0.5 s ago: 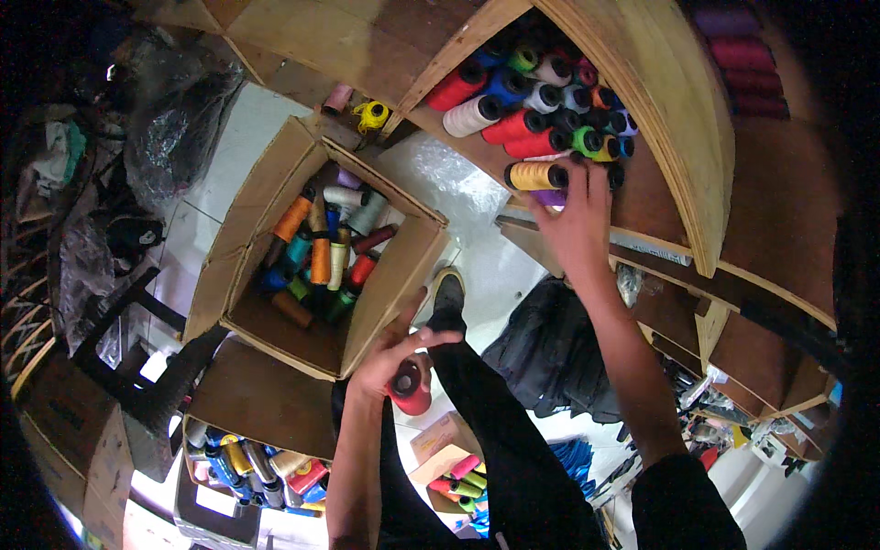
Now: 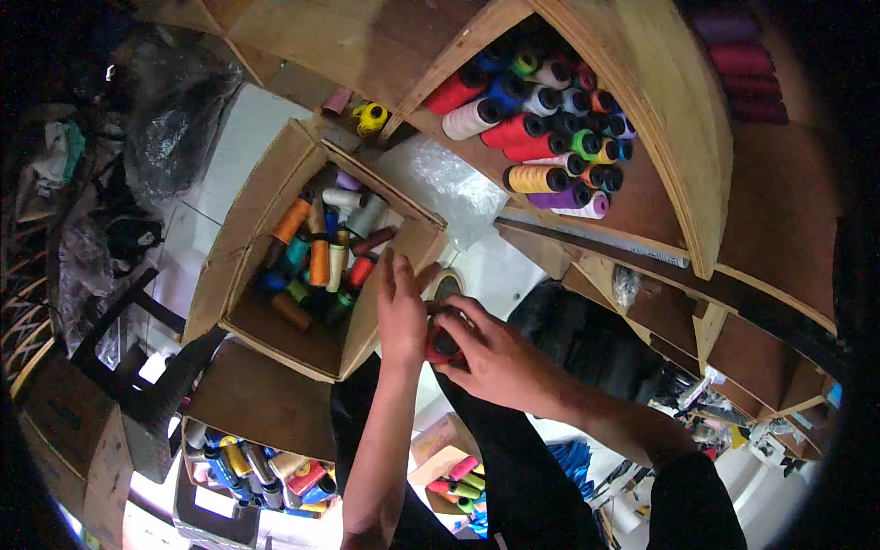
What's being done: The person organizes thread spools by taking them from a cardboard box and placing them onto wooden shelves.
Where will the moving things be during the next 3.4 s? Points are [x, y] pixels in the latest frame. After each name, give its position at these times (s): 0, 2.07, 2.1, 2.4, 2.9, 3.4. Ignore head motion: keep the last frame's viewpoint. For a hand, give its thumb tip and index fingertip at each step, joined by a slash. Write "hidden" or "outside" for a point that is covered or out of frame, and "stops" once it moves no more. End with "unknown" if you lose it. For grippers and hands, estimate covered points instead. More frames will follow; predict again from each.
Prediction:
red thread spool: [443, 340] [471, 155] stops
open cardboard box of thread spools: [323, 256] [323, 256] [323, 256] [316, 261] [238, 226] [155, 187]
orange thread spool: [291, 220] [327, 244] [312, 252] [295, 263] [232, 254] [174, 212]
left hand: [398, 255]/[401, 243] [322, 252]/[313, 236] [309, 259]/[300, 242] [308, 284]/[295, 258] [231, 280]/[214, 260] [195, 236]/[179, 218]
right hand: [445, 365]/[441, 318] [373, 242]/[383, 228] [365, 247]/[378, 234] [406, 286]/[416, 284] [320, 245]/[321, 236] [268, 224]/[273, 222]

